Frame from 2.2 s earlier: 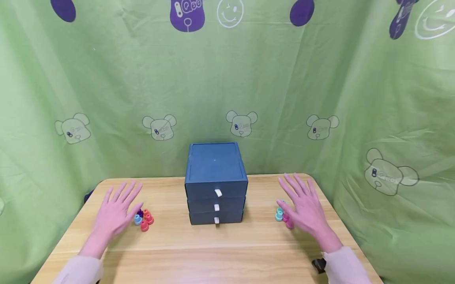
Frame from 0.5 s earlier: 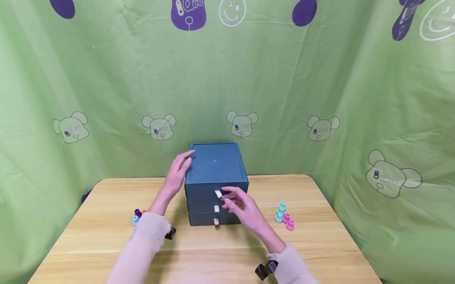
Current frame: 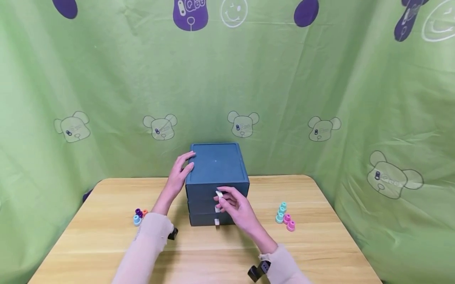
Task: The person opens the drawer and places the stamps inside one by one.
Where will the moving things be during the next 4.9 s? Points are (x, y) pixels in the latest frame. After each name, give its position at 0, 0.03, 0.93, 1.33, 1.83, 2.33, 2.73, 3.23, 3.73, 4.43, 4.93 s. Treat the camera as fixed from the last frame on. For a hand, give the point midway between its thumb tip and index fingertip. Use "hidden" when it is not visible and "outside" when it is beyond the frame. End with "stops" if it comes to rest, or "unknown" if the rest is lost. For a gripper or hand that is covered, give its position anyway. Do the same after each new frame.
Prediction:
blue drawer with white pull tab: (218, 190) (217, 190) (217, 190) (217, 190) (217, 190) (217, 192) (217, 197) (219, 202) (219, 209) (220, 219) (220, 223)
right hand: (229, 193) (229, 193) (229, 193) (229, 193) (229, 193) (229, 196) (229, 199) (230, 206) (231, 212) (232, 222) (232, 225)

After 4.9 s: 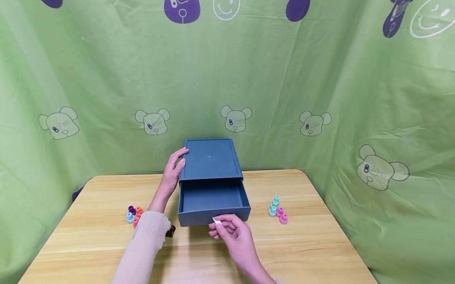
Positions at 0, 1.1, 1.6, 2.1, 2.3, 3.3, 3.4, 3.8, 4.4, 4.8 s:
right hand: (226, 219) (226, 225) (227, 225) (233, 223) (243, 217) (298, 192) (300, 195) (300, 206) (294, 212) (292, 214)

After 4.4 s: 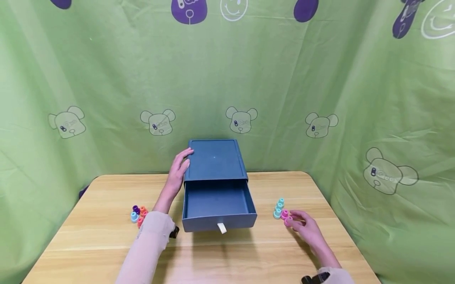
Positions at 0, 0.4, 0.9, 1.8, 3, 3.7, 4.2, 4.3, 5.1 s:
pink stamp: (289, 222) (288, 221) (289, 221) (291, 213) (284, 195) (266, 187) (252, 184) (249, 184) (226, 184)
right hand: (298, 214) (297, 216) (298, 217) (304, 206) (296, 190) (279, 183) (265, 179) (262, 178) (240, 180)

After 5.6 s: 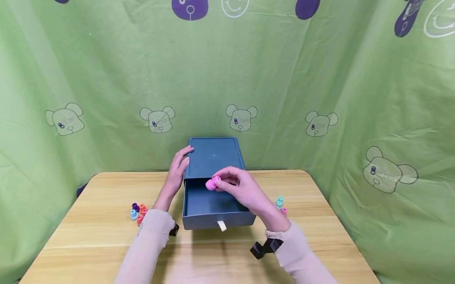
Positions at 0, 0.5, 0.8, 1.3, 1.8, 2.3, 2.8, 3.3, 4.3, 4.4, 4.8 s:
pink stamp: (213, 184) (205, 186) (201, 190) (200, 193) (199, 196) (199, 200) stops
right hand: (225, 180) (216, 184) (213, 187) (212, 191) (210, 194) (209, 197) (211, 197) (217, 187) (285, 180) (288, 183) (294, 195)

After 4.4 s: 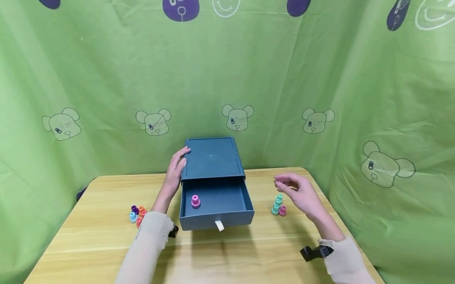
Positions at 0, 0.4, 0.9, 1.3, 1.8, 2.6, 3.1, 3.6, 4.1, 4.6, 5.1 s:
pink stamp: (282, 211) (282, 211) (282, 211) (282, 210) (282, 211) (288, 206) (284, 197) (276, 191) (268, 188) (257, 185) (244, 184)
right hand: (285, 180) (293, 192) (297, 203) (293, 205) (292, 207) (299, 201) (297, 192) (290, 188) (283, 184) (271, 182) (260, 181)

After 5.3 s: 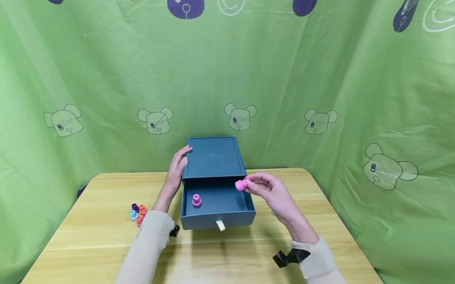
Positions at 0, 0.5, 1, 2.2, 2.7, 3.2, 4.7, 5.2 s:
pink stamp: (242, 185) (225, 183) (212, 186) (212, 197) stops
right hand: (257, 181) (240, 180) (225, 183) (224, 193) (225, 194) (224, 194) (243, 202) (240, 223)

